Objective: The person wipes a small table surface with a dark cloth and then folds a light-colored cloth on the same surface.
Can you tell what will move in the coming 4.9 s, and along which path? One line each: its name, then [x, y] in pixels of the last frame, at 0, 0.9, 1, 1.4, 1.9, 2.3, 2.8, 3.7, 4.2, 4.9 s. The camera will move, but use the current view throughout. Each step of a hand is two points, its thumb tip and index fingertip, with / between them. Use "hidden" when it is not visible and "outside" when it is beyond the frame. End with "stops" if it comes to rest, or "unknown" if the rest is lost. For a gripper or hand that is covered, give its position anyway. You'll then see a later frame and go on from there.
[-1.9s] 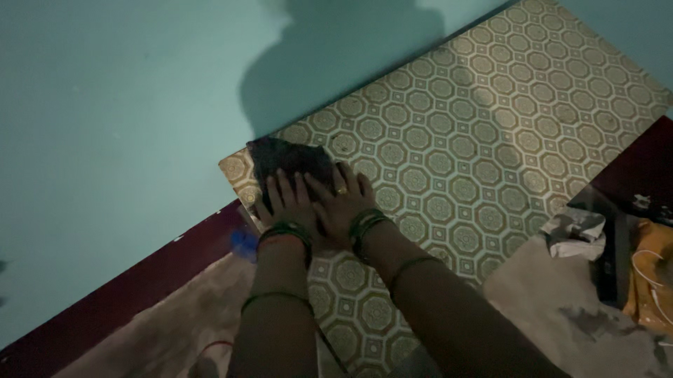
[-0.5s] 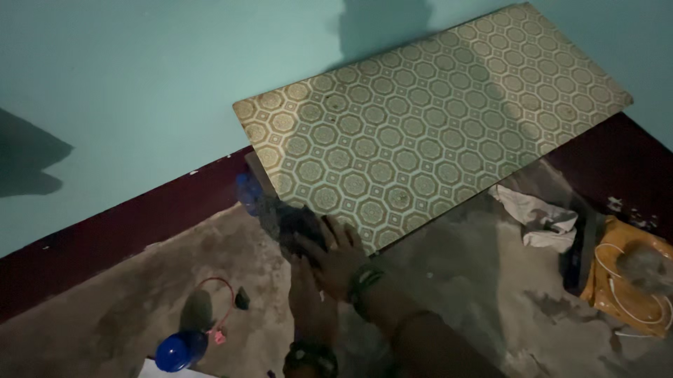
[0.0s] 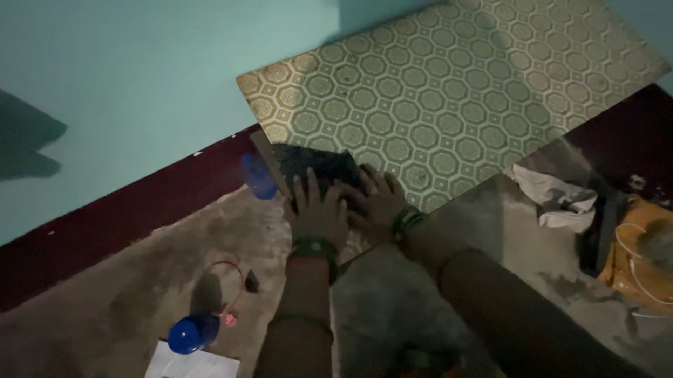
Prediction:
dark wiping cloth: [318, 178] [327, 186] [325, 176] [323, 155] [318, 126] [324, 121] [319, 131] [363, 144] [438, 105] [387, 116]
left hand: [343, 204]/[334, 187] [353, 218]/[331, 187] [353, 207]/[330, 175] [349, 191]/[323, 157] [344, 155]/[320, 123] [348, 153]/[325, 119] [344, 160]/[320, 130] [396, 162]/[361, 140] [463, 133]/[437, 103] [415, 144]/[383, 117]
right hand: [341, 218]/[339, 181] [354, 221]/[352, 190] [353, 213]/[351, 182] [351, 193]/[346, 164] [346, 159]/[342, 133] [349, 155]/[346, 130] [345, 163]/[343, 137] [400, 163]/[384, 139] [463, 138]/[457, 113] [414, 147]/[408, 119]

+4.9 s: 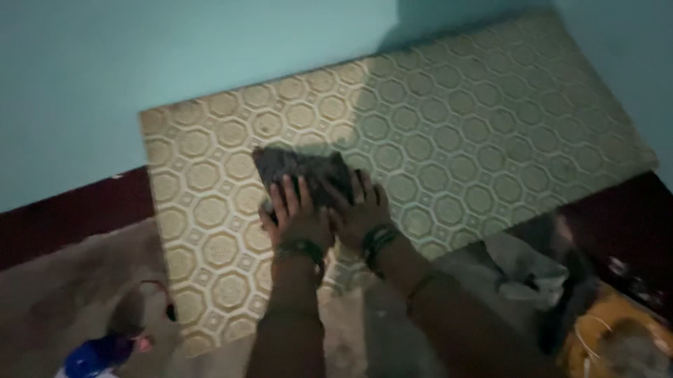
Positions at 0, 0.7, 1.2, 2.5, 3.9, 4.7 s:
dark wiping cloth: [305, 177] [247, 203] [296, 142] [393, 178] [211, 292] [413, 242]
left hand: [328, 211]/[300, 177] [285, 222]/[244, 203] [325, 165]/[289, 142] [411, 211]/[386, 177] [257, 305]/[210, 296] [451, 272]/[419, 246]
right hand: [331, 212]/[330, 181] [288, 226]/[275, 200] [330, 171]/[319, 142] [412, 212]/[416, 184] [260, 311]/[236, 291] [462, 275]/[437, 250]

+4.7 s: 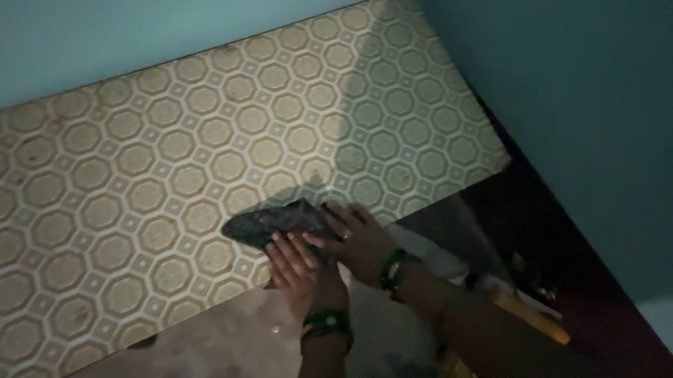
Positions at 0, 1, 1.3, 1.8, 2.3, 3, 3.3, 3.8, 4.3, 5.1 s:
dark wiping cloth: [284, 228] [419, 130] [425, 115] [336, 65] [229, 65] [190, 59] outside [246, 28] [316, 1] [263, 19]
left hand: [330, 252]/[291, 231] [446, 177]/[423, 135] [442, 158]/[422, 120] [297, 119]/[263, 84] [251, 124]/[209, 98] [253, 127]/[215, 107] [253, 123]/[208, 100] [247, 102]/[212, 69] [246, 66]/[213, 31] [250, 69]/[213, 30]
right hand: [335, 254]/[307, 232] [436, 181]/[434, 147] [423, 166]/[435, 130] [341, 95]/[362, 60] [267, 109]/[260, 65] [203, 97]/[183, 59] [288, 14]/outside [238, 46]/[234, 17] [304, 22]/outside [251, 38]/[258, 4]

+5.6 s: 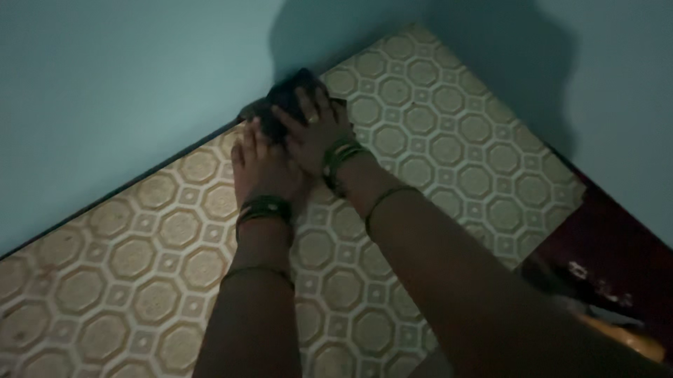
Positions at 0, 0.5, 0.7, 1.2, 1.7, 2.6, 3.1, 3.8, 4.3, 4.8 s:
dark wiping cloth: [290, 107] [298, 101] [289, 106] [278, 111] [262, 123] [309, 102] [274, 131] [277, 123] [278, 141] [266, 152]
left hand: [307, 159]/[274, 126] [277, 170]/[223, 136] [269, 169]/[224, 136] [265, 172]/[227, 139] [270, 170]/[234, 143] [268, 178]/[234, 147] [265, 184]/[232, 152] [259, 187]/[226, 151] [256, 190]/[220, 156] [256, 195]/[221, 161]
right hand: [287, 138]/[277, 106] [296, 135]/[288, 99] [286, 132]/[278, 97] [282, 138]/[270, 107] [273, 157]/[258, 118] [313, 133]/[305, 98] [289, 159]/[269, 129] [283, 153]/[269, 116] [304, 179]/[288, 153] [291, 183]/[283, 161]

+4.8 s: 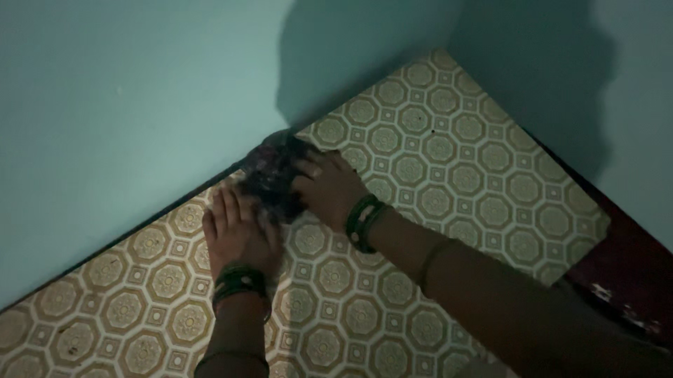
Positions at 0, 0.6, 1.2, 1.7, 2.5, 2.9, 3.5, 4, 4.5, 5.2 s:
dark wiping cloth: [279, 176] [289, 200] [325, 147] [295, 183] [275, 156] [315, 161] [308, 149] [306, 154] [303, 183] [290, 158]
right hand: [304, 206]/[295, 185] [315, 180]/[300, 166] [342, 172]/[314, 133] [301, 207]/[288, 170] [281, 184]/[270, 148] [321, 181]/[311, 142] [311, 174]/[301, 133] [314, 181]/[303, 146] [314, 209]/[302, 175] [290, 189]/[287, 151]

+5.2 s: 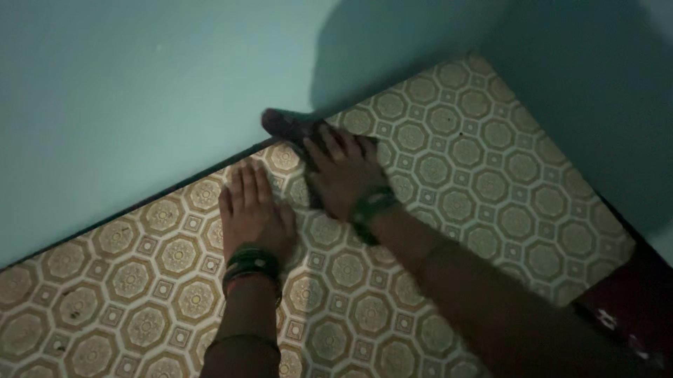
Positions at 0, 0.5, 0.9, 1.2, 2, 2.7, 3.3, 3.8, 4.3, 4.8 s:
dark wiping cloth: [313, 145] [331, 126] [216, 149] [225, 216] [194, 206] [167, 213] [167, 239] [174, 243] [171, 251] [165, 250]
left hand: [287, 202]/[257, 165] [286, 191]/[255, 159] [227, 209]/[201, 173] [194, 283]/[130, 246] [215, 320]/[131, 259] [229, 333]/[151, 263] [244, 352]/[167, 275] [247, 360]/[171, 279] [241, 361]/[160, 278] [240, 355]/[158, 276]
right hand: [312, 176]/[310, 138] [324, 158]/[329, 120] [214, 181]/[211, 144] [234, 250]/[221, 221] [187, 238]/[184, 193] [178, 247]/[169, 211] [178, 271]/[165, 233] [193, 279]/[176, 242] [200, 285]/[174, 251] [194, 284]/[175, 249]

